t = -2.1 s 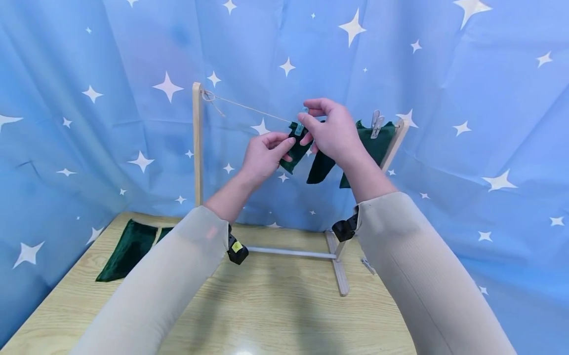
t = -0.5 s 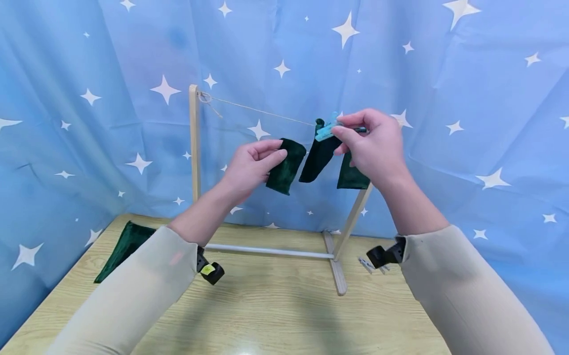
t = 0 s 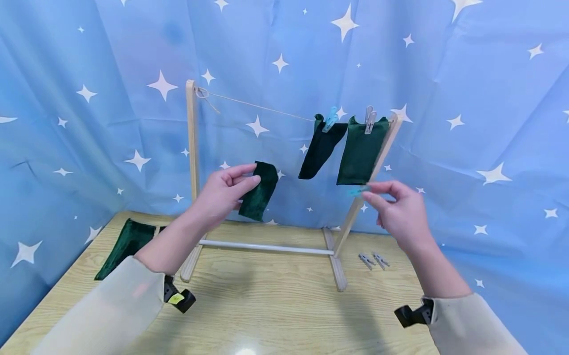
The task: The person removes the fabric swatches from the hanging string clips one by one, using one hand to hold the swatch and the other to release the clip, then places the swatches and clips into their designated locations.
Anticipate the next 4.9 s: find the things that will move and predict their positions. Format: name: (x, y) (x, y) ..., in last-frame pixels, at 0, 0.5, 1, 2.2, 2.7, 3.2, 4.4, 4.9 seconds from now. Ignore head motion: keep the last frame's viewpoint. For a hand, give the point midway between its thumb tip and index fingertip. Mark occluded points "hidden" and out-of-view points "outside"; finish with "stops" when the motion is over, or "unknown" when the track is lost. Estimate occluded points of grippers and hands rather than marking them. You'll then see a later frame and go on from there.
small dark green fabric swatch: (260, 192) (232, 223) (219, 243) (215, 279) (212, 284) stops
turquoise clothespin: (357, 192) (378, 241) (372, 271) (365, 276) stops
left hand: (265, 171) (239, 201) (229, 221) (223, 264) (217, 268) (218, 275) (213, 287) (212, 285)
right hand: (372, 190) (391, 239) (385, 268) (376, 280) stops

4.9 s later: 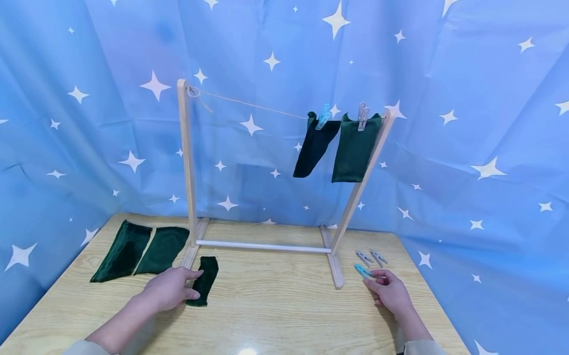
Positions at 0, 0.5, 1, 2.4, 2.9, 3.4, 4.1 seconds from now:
left hand: (208, 285) (209, 284) (206, 286) (227, 257) (266, 215) (304, 154) (318, 129)
right hand: (374, 277) (374, 277) (374, 276) (386, 247) (369, 179) (342, 120) (329, 107)

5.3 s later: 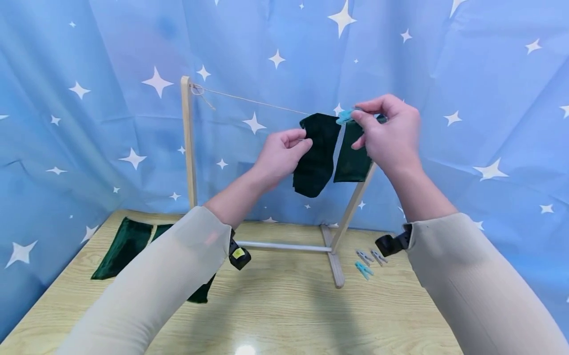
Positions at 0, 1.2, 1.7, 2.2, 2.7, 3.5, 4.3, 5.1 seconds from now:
blackish green velvet swatch: (316, 155) (268, 223) (254, 247) (251, 261) (247, 279) (243, 288) (241, 291) (242, 284)
turquoise clothespin: (347, 116) (378, 258) (391, 278) stops
left hand: (317, 134) (269, 200) (255, 226) (253, 241) (253, 256) (246, 265) (250, 292) (250, 285)
right hand: (361, 109) (391, 258) (403, 277) (405, 282) stops

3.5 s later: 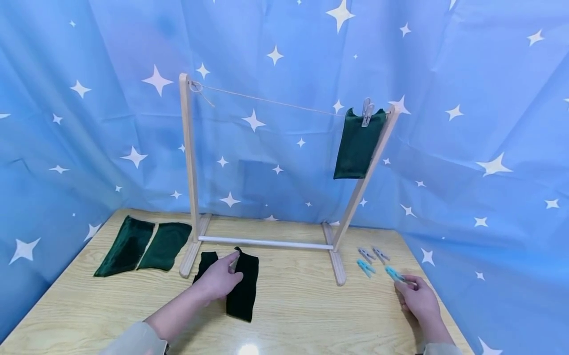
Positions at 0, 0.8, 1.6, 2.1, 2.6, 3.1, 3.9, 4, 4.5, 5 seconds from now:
blackish green velvet swatch: (244, 285) (241, 289) (242, 281) (243, 278) (243, 277) (243, 276) (237, 273) stops
left hand: (247, 263) (251, 290) (251, 283) (250, 286) (249, 286) (250, 286) (275, 252) (279, 248) (298, 220) (326, 187)
right hand: (408, 280) (407, 280) (407, 280) (407, 281) (407, 281) (407, 280) (418, 241) (417, 228) (401, 175) (392, 128)

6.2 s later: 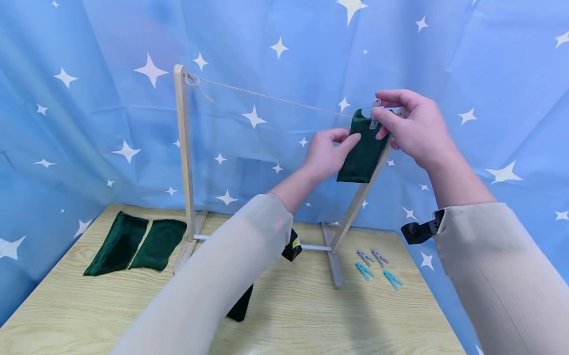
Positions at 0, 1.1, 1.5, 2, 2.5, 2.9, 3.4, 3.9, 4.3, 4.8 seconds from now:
green rectangular fabric swatch: (364, 150) (363, 168) (345, 194) (318, 225) (309, 235) (306, 242) (305, 250) (302, 262) (301, 266) (296, 280)
gray clothespin: (376, 113) (395, 110) (403, 143) (408, 210) (400, 233) (394, 245) (388, 262) (390, 287) (386, 290) (385, 289)
left hand: (366, 133) (369, 143) (352, 168) (324, 197) (313, 207) (310, 214) (310, 222) (310, 235) (310, 241) (304, 255)
right hand: (380, 100) (410, 101) (421, 139) (423, 208) (414, 232) (407, 244) (397, 260) (399, 283) (398, 296) (394, 296)

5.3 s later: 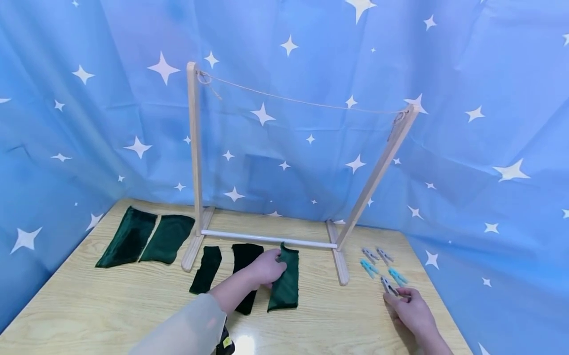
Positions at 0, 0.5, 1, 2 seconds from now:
left hand: (291, 259) (290, 265) (287, 260) (299, 293)

